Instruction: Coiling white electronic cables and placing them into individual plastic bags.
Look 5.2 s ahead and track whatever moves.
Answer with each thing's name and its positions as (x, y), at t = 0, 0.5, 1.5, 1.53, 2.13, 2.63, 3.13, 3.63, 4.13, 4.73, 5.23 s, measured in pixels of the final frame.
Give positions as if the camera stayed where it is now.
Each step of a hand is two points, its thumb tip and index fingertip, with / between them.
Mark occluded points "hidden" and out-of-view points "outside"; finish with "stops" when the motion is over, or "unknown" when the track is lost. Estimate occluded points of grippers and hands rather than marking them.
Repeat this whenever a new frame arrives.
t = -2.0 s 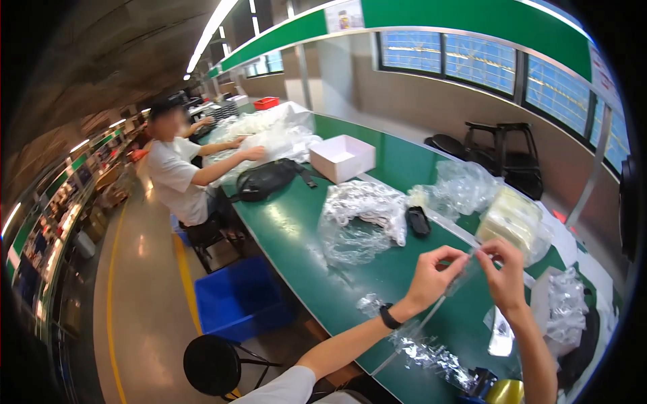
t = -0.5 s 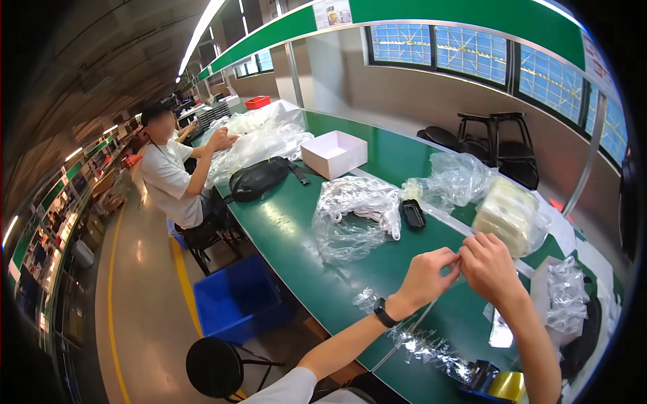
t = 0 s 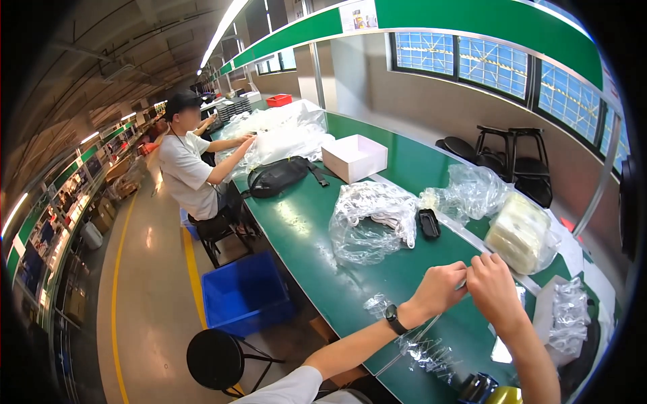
small clear bag with coiled white cable: (464, 283) (464, 285) (465, 289) (464, 288) (471, 275) (457, 273) (457, 284) (457, 283) (456, 283) (451, 275) (449, 275)
left hand: (468, 284)/(465, 279) (465, 277)/(466, 274) (471, 270)/(472, 271) (471, 270)/(472, 271) (470, 269)/(472, 268) (460, 256)/(463, 260) (460, 258)/(464, 262) (462, 258)/(465, 262) (462, 258)/(465, 262) (455, 251)/(458, 254) (455, 251)/(460, 251)
right hand: (476, 282)/(477, 278) (476, 275)/(475, 272) (483, 267)/(482, 268) (482, 266)/(482, 267) (487, 258)/(487, 260) (524, 263)/(521, 262) (456, 365)/(458, 365) (443, 386)/(444, 382) (436, 386)/(442, 380) outside/(440, 388) (465, 322)/(470, 308)

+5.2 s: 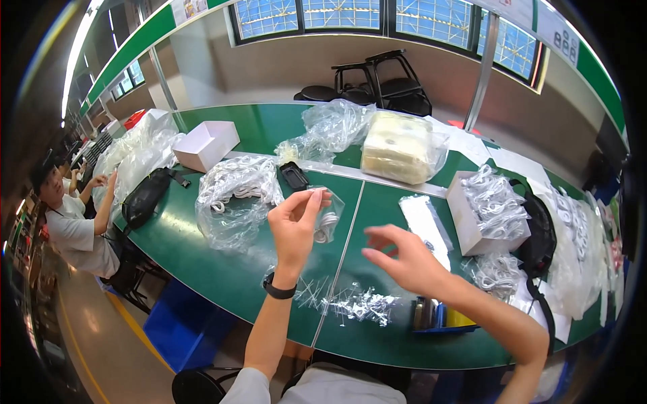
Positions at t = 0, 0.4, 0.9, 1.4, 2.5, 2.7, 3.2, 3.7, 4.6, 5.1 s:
small clear bag with coiled white cable: (326, 218) (326, 217) (329, 218) (331, 220) (355, 215) (351, 218) (347, 217) (352, 217) (362, 247) (359, 246)
left hand: (320, 192)/(327, 189) (320, 195)/(326, 191) (325, 196)/(329, 193) (325, 200)/(331, 196) (343, 212)/(343, 200) (339, 212)/(340, 203) (343, 202)/(343, 198) (337, 205)/(340, 198) (333, 239)/(341, 236) (332, 240)/(343, 234)
right hand: (369, 258)/(370, 242) (349, 196)/(340, 199) (345, 198)/(337, 202) (348, 207)/(345, 203) (367, 190)/(359, 191) (366, 192)/(358, 197) (368, 205)/(367, 204) (369, 195)/(365, 194) (385, 228)/(373, 223) (382, 229)/(372, 221)

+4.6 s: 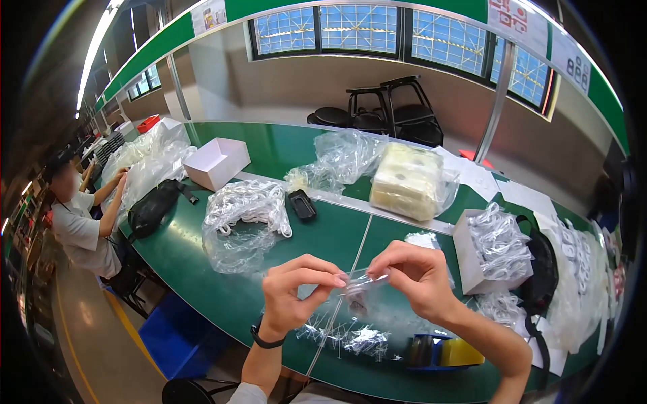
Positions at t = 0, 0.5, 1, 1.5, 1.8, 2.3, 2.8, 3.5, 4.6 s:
small clear bag with coiled white cable: (360, 292) (357, 291) (356, 285) (356, 281) (359, 276) (377, 290) (371, 267) stops
left hand: (332, 281)/(339, 280) (331, 283)/(341, 279) (336, 279)/(336, 263) (354, 263)/(356, 254) (357, 255)/(359, 248) (362, 265)/(369, 259) (355, 255)/(360, 248) (355, 245)/(360, 239) (354, 247)/(354, 246)
right hand: (384, 274)/(372, 270) (380, 276)/(371, 268) (370, 268)/(363, 256) (373, 254)/(370, 245) (367, 256)/(373, 252) (383, 258)/(390, 259) (381, 248)/(384, 251) (382, 241)/(381, 242) (363, 262)/(363, 256)

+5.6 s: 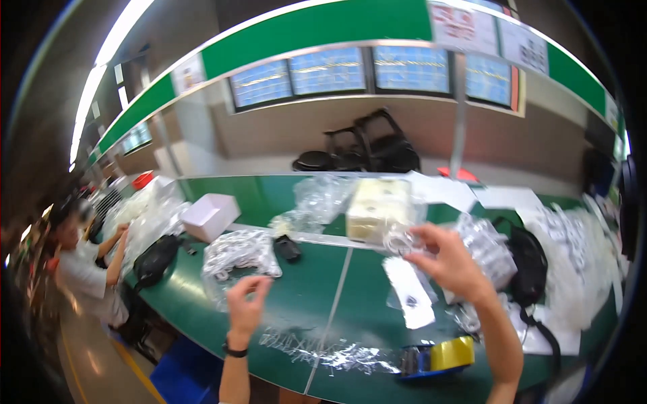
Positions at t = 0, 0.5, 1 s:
small clear bag with coiled white cable: (401, 240) (477, 231) (473, 235)
left hand: (262, 283)/(264, 280) (221, 286)/(224, 285) (230, 288)/(232, 289)
right hand: (407, 257)/(410, 238) (480, 243)/(483, 230) (499, 241)/(498, 230)

